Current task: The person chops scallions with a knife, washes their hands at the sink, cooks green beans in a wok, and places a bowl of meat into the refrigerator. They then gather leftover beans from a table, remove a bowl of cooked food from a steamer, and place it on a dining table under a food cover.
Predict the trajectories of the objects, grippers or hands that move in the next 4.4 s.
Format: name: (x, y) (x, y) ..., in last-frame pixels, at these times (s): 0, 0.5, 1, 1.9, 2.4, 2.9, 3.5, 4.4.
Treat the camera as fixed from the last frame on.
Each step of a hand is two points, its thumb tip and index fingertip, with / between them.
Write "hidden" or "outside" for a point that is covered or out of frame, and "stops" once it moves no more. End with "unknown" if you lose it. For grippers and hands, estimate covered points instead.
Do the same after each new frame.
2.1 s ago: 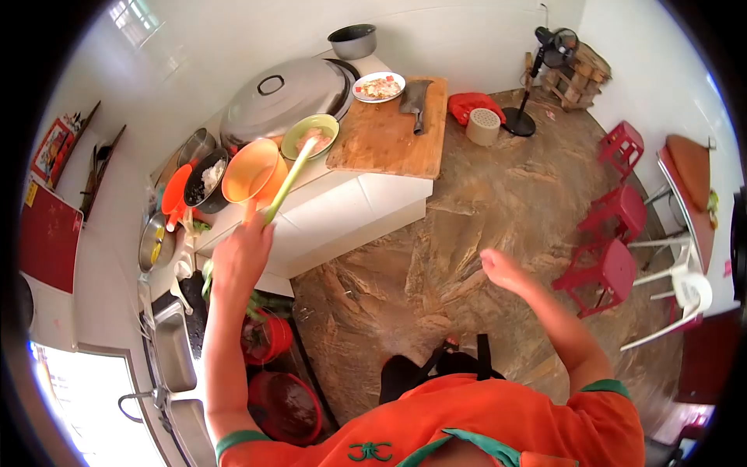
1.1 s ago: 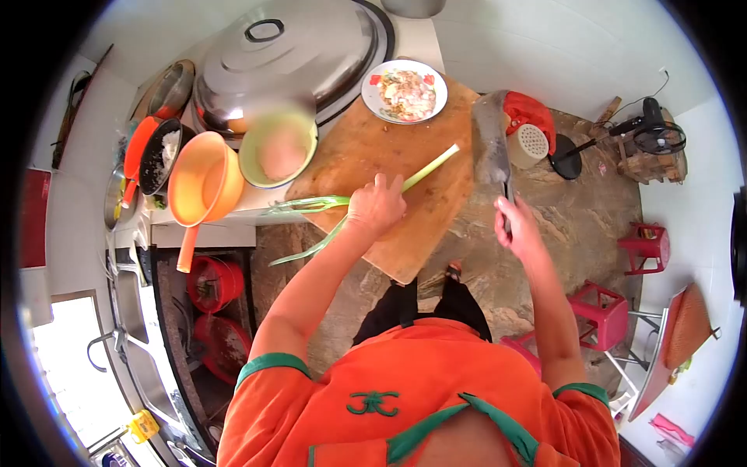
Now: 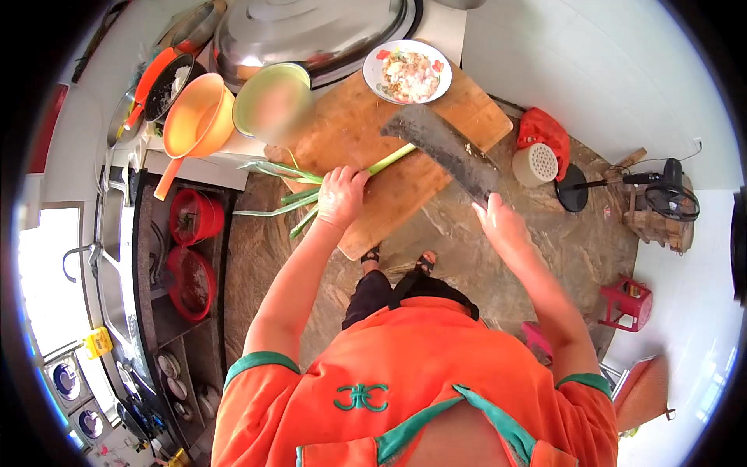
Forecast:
green scallions: (334, 187) (331, 191) (334, 186) (357, 177) (354, 174) (359, 172) (359, 173) (349, 175)
large steel cleaver: (444, 147) (426, 167) (433, 159) (391, 68) (422, 63) (429, 58) (430, 60) (439, 61)
left hand: (361, 183)/(366, 174) (358, 184)/(359, 179) (357, 183)/(356, 181) (406, 151)/(410, 142) (404, 160)/(406, 145) (418, 139)/(420, 130) (417, 141)/(419, 132) (397, 161)/(396, 150)
right hand: (477, 207)/(494, 208) (467, 210)/(482, 209) (471, 207)/(487, 204) (437, 144)/(446, 148) (460, 145)/(469, 147) (465, 118)/(475, 117) (462, 123)/(470, 123) (469, 139)/(475, 137)

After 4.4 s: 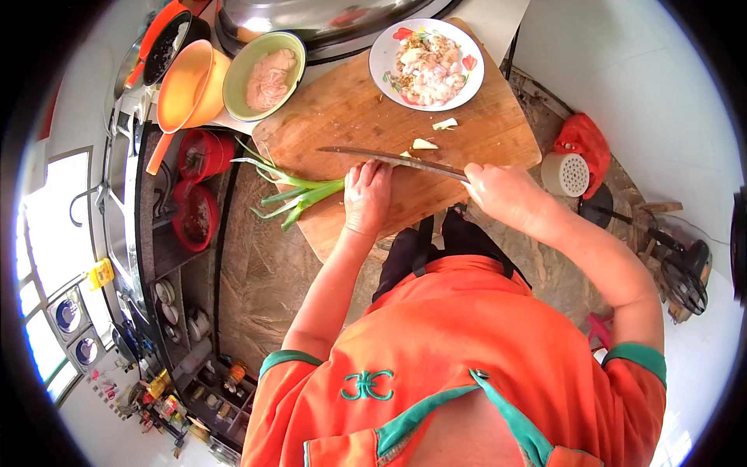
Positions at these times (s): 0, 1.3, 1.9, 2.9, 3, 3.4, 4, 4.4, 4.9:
large steel cleaver: (394, 159) (400, 165) (384, 152) (385, 169) (373, 168) (365, 145) (349, 167) (388, 137) (383, 168)
left hand: (386, 177)/(387, 165) (393, 184)/(397, 168) (370, 184)/(372, 172) (372, 186)/(374, 172) (372, 185)/(375, 172) (362, 192)/(369, 172) (372, 188)/(374, 175) (374, 191)/(379, 173) (385, 181)/(383, 175)
right hand: (471, 184)/(482, 181) (475, 177)/(484, 173) (458, 172)/(471, 168) (456, 178)/(468, 172) (437, 175)/(449, 171) (431, 165)/(446, 162) (416, 180)/(430, 179) (455, 171)/(471, 172) (455, 196)/(470, 192)

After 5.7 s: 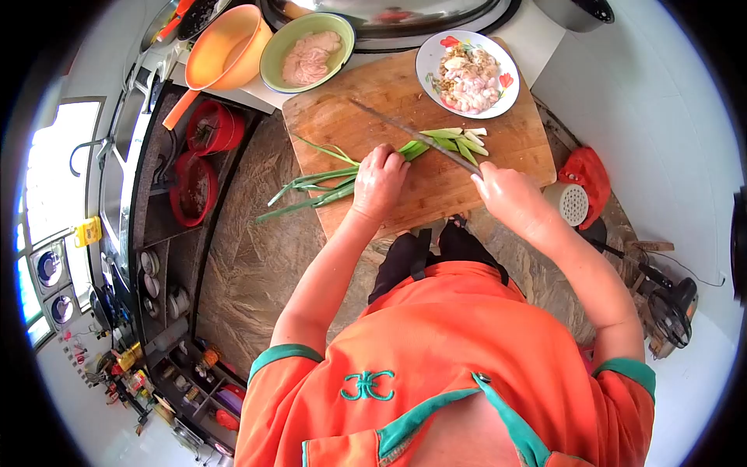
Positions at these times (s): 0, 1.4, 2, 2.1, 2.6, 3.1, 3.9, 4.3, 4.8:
green scallions: (355, 175) (333, 178) (329, 200) (322, 206) (323, 186) (325, 198) (333, 185) (331, 201) (353, 169)
large steel cleaver: (417, 135) (374, 140) (331, 131) (353, 136) (352, 141) (317, 133) (344, 145) (335, 134) (340, 151)
left hand: (405, 165)/(400, 160) (373, 165)/(364, 151) (369, 180)/(367, 179) (361, 181)/(358, 179) (359, 173)/(343, 153) (357, 178)/(356, 170) (349, 177)/(348, 170) (349, 193)/(349, 187) (347, 182)/(337, 169)
right hand: (478, 179)/(492, 182) (440, 181)/(455, 183) (392, 160)/(405, 163) (412, 167)/(426, 171) (416, 180)/(434, 183) (372, 159)/(388, 163) (400, 179)/(416, 183) (390, 165)/(405, 171) (398, 185)/(415, 185)

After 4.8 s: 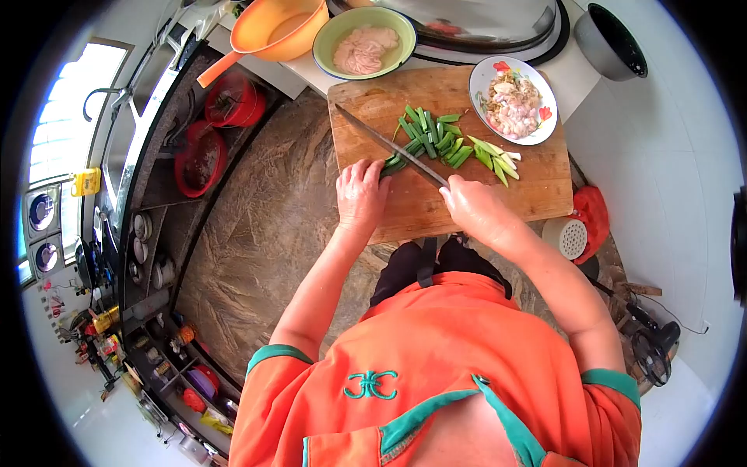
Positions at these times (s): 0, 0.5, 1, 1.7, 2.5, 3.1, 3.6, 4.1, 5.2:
green scallions: (388, 167) (387, 175) (395, 165) (400, 162) (445, 140) stops
large steel cleaver: (392, 146) (369, 134) (402, 138) (382, 125) (367, 136) (578, 167) (554, 159) hidden hidden
left hand: (387, 179)/(380, 164) (385, 190)/(384, 184) (390, 181)/(378, 162) (388, 180)/(385, 176) (388, 173)/(386, 173) (417, 165)/(420, 156) (398, 188)/(399, 180) (229, 255)/(226, 254) (102, 261)/(102, 260)
right hand: (444, 191)/(458, 194) (418, 170)/(425, 173) (457, 190)/(472, 195) (431, 169)/(446, 174) (403, 168)/(413, 172) (572, 209)/(558, 222) (548, 185)/(547, 192) (516, 166)/(531, 156) (86, 174)/(89, 177)

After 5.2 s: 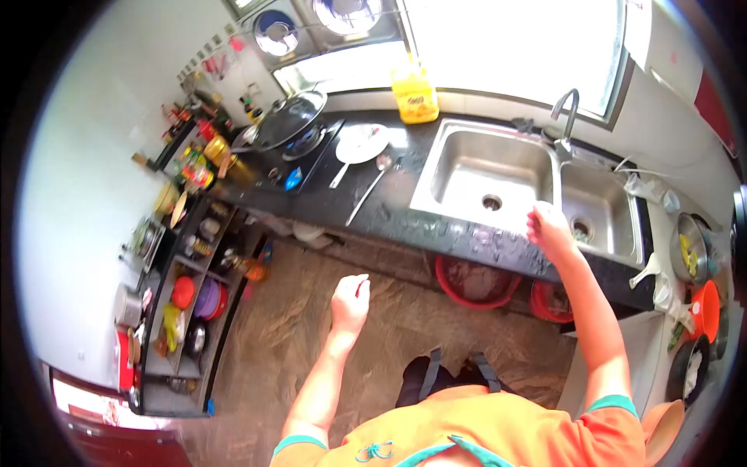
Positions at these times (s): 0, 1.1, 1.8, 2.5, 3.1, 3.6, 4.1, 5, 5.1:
left hand: (366, 283)/(365, 278) (418, 60)/(422, 56) (471, 90)/(484, 94) (495, 115)/(506, 120) (519, 133)/(525, 136) (534, 131)/(537, 126) (523, 129)/(519, 127) (521, 136)/(522, 139) (528, 139)/(531, 139)
right hand: (536, 204)/(531, 214) (442, 62)/(432, 63) (465, 114)/(472, 95) (482, 127)/(497, 122) (515, 121)/(514, 122) (532, 133)/(518, 135) (523, 124)/(522, 135) (508, 131)/(507, 137) (520, 132)/(516, 135)

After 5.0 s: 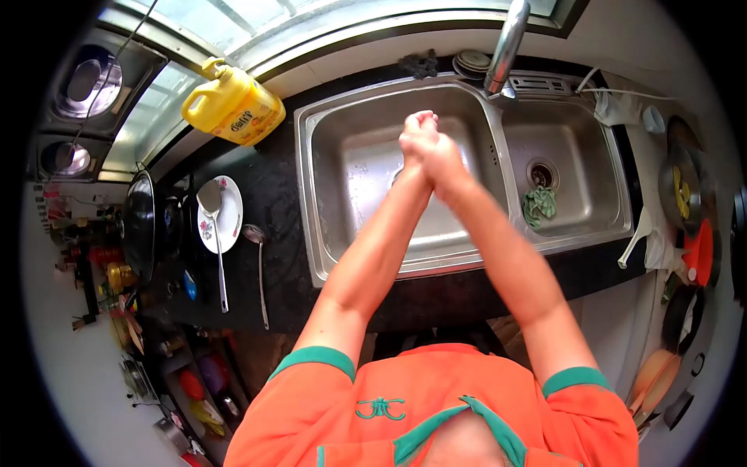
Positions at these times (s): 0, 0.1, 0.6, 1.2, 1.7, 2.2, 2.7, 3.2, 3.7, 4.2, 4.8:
left hand: (428, 114)/(432, 114) (446, 123)/(449, 116) (438, 125)/(445, 111) (474, 143)/(478, 142) (463, 119)/(468, 119) (474, 134)/(475, 115) (467, 123)/(471, 117) (466, 104)/(488, 117) (442, 99)/(457, 99) (491, 110)/(485, 114) (472, 92)/(461, 94)
right hand: (405, 137)/(406, 136) (425, 116)/(419, 120) (430, 101)/(430, 119) (457, 131)/(457, 143) (445, 132)/(436, 136) (464, 120)/(464, 127) (497, 104)/(500, 107) (471, 97)/(463, 104) (457, 92)/(441, 94) (455, 83)/(445, 93) (467, 114)/(461, 114)

